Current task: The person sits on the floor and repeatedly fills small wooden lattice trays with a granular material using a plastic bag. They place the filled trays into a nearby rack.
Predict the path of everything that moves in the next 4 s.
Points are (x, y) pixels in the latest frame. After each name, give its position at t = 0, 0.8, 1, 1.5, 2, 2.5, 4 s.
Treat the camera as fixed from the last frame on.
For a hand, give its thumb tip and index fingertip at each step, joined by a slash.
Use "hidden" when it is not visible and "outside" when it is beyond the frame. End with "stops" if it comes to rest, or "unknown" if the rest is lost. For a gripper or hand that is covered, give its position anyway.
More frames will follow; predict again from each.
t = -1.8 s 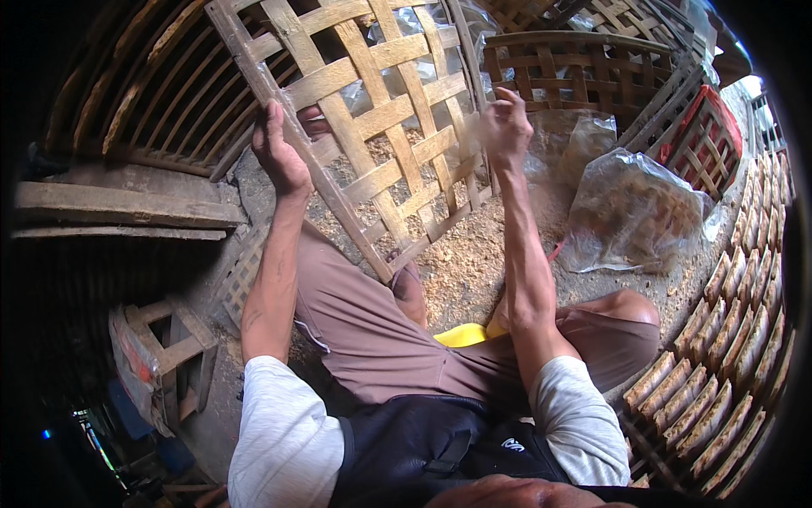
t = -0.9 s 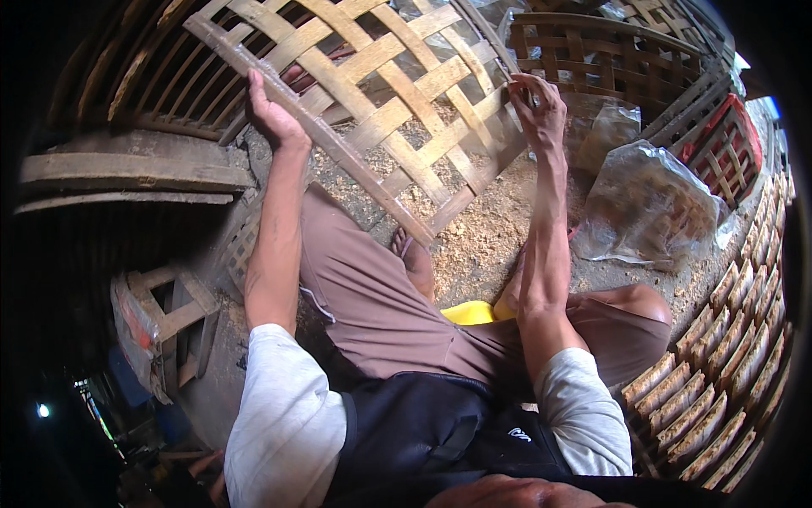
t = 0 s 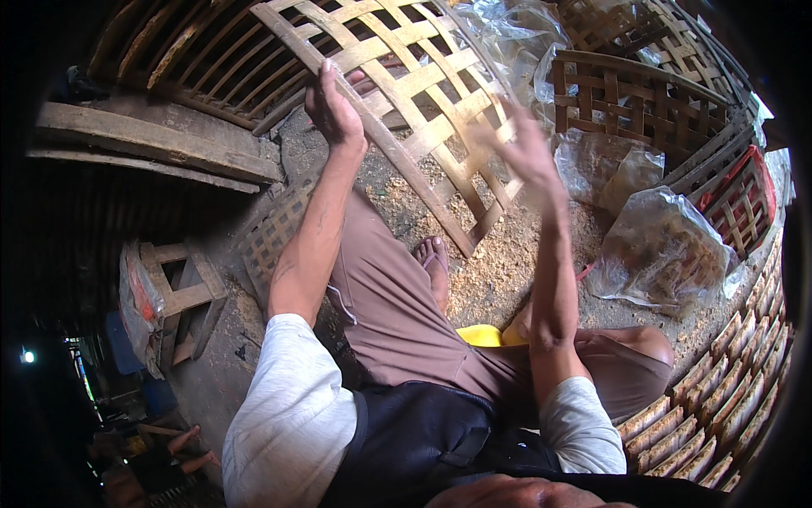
woven bamboo lattice tray: (406, 95) (465, 102) (472, 102) (499, 99) (516, 113) (518, 112) (564, 92)
left hand: (323, 63)/(329, 61) (368, 69)/(352, 76) (364, 65)/(376, 84) (397, 66)/(405, 77) (433, 139)/(409, 84) (434, 131)/(406, 76) (446, 117)/(443, 101)
right hand: (470, 140)/(502, 95) (559, 117)/(552, 88) (578, 116)/(568, 92) (596, 133)/(588, 117) (620, 139)/(621, 120) (620, 139)/(623, 119) (647, 146)/(648, 133)

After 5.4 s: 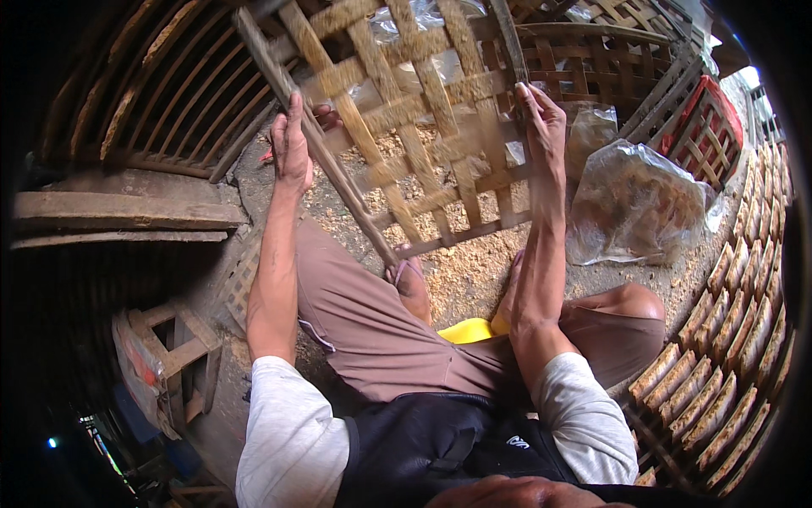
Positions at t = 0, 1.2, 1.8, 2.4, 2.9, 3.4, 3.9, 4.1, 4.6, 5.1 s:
woven bamboo lattice tray: (400, 114) (403, 122) (399, 124) (395, 123) (396, 123) (392, 122) (393, 123) (389, 122) stops
right hand: (521, 89)/(513, 81) (510, 87)/(518, 84) (506, 96)/(500, 69) (502, 100)/(491, 72) (504, 105)/(499, 76) (479, 116)/(485, 86) (483, 112)/(493, 84) (486, 119)/(495, 94) (479, 128)/(477, 97) (473, 123)/(471, 101)

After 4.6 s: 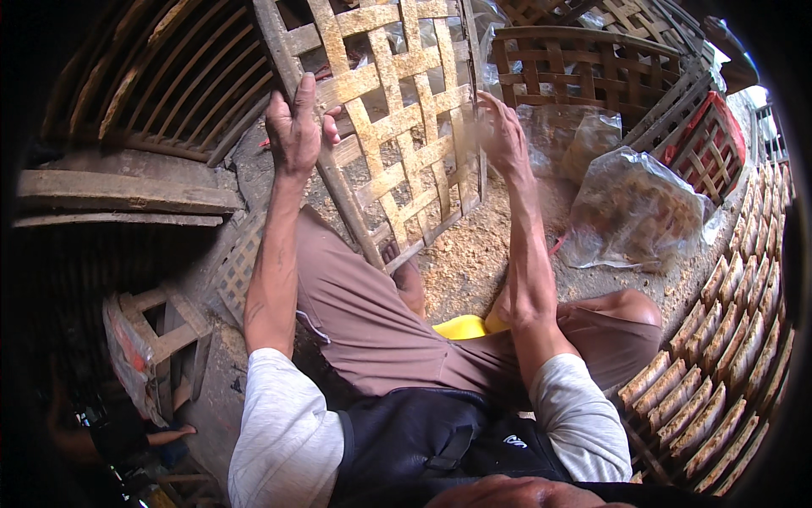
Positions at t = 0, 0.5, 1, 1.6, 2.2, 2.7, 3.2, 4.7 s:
woven bamboo lattice tray: (387, 112) (385, 112) (386, 112) (387, 112) (381, 117) (378, 119) (387, 115) (407, 119)
left hand: (309, 76)/(312, 85) (314, 78)/(314, 87) (311, 78)/(314, 87) (314, 79)/(317, 87) (307, 77)/(307, 88) (308, 75)/(307, 89) (319, 75)/(319, 88) (291, 80)/(314, 87)
right hand: (480, 124)/(481, 93) (475, 118)/(475, 97) (478, 110)/(484, 88) (477, 110)/(478, 93) (494, 121)/(495, 108) (464, 152)/(470, 127) (467, 143)/(472, 122) (526, 100)/(529, 86)

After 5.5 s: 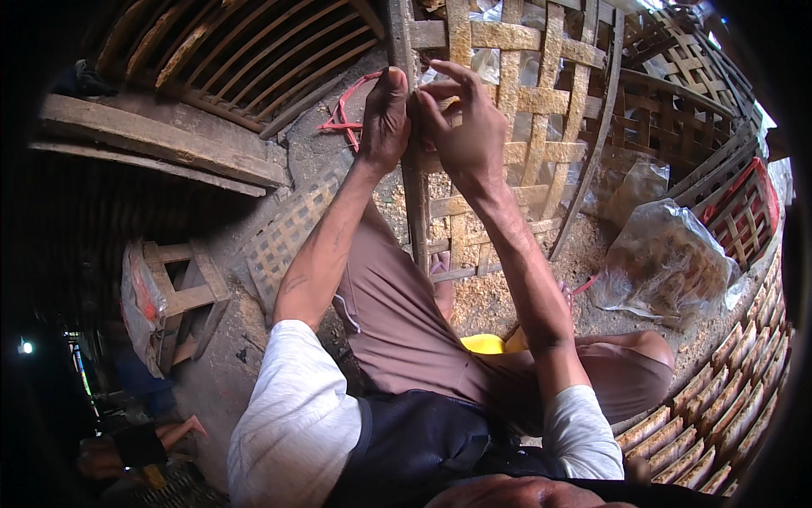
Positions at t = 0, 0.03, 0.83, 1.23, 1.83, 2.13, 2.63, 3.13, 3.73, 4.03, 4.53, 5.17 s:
woven bamboo lattice tray: (507, 133) (510, 134) (520, 124) (523, 120) (457, 115) (383, 112) (319, 230) (308, 244) (312, 246) (304, 241) (303, 221) (303, 221)
left hand: (387, 73)/(421, 83) (390, 74)/(424, 85) (408, 71)/(437, 77) (407, 68)/(439, 70) (388, 52)/(409, 67) (275, 109)/(302, 101) (270, 295)/(284, 287) (275, 312)/(288, 296) (279, 295)/(293, 299) (287, 262)/(291, 265) (435, 131)/(435, 94) (484, 175)/(485, 153)
right hand: (422, 101)/(437, 66) (423, 97)/(439, 63) (447, 55)/(462, 30) (430, 63)/(434, 39) (570, 49)/(577, 29) (605, 125)/(608, 122) (563, 155)/(565, 149) (548, 179)/(553, 166) (539, 186)/(542, 176) (549, 194)/(558, 188) (578, 200)/(583, 203) (627, 212)/(615, 208)

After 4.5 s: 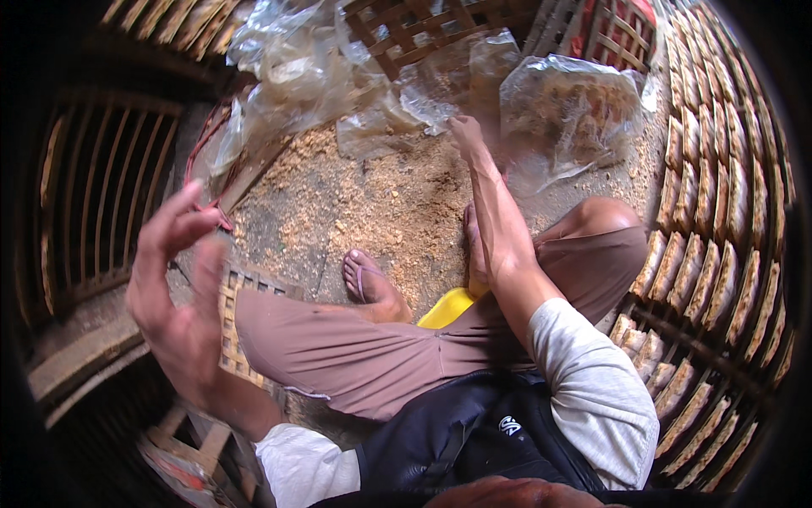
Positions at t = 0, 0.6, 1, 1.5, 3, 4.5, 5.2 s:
clear plastic sheet: (571, 117) (564, 113) (390, 99) (277, 185) (294, 183) (261, 217) (255, 202)
left hand: (212, 236)/(193, 194) (322, 186)/(313, 160) (305, 137)/(294, 134) (257, 140)/(258, 129) (316, 164)/(306, 150) (281, 155)/(280, 131) (291, 159)/(286, 137)
right hand: (444, 118)/(451, 116) (496, 97)/(483, 101) (295, 139)/(300, 164) (291, 122)/(294, 82) (326, 71)/(325, 76) (294, 103)/(308, 92) (297, 104)/(309, 109)

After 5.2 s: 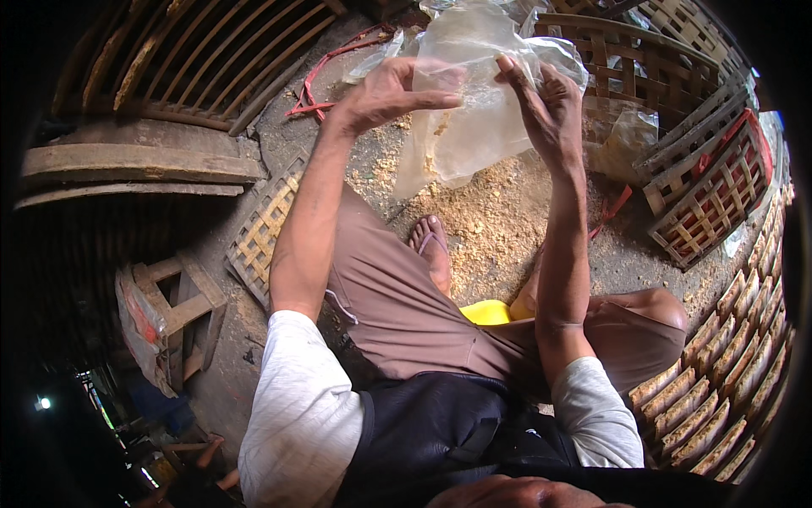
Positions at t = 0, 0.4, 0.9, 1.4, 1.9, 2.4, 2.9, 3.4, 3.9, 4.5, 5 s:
clear plastic sheet: (476, 104) (474, 97) (478, 93) (491, 93) (503, 101) (507, 119) (460, 158) (475, 154) (479, 140) (487, 140) (486, 140)
left hand: (461, 102)/(460, 84) (461, 113)/(456, 92) (461, 107)/(464, 93) (456, 114)/(452, 105) (459, 120)/(454, 112) (459, 112)/(456, 112) (456, 132)/(457, 123) (465, 139)/(456, 133) (460, 128)/(447, 115) (456, 124)/(444, 113) (447, 121)/(442, 112)
right hand: (500, 64)/(499, 76) (509, 59)/(504, 73) (500, 67)/(504, 69) (502, 69)/(505, 81) (535, 56)/(528, 67) (609, 62)/(647, 71) (480, 105)/(478, 96) (503, 89)/(502, 77) (522, 80)/(524, 71) (537, 74)/(535, 65) (545, 69)/(543, 63)

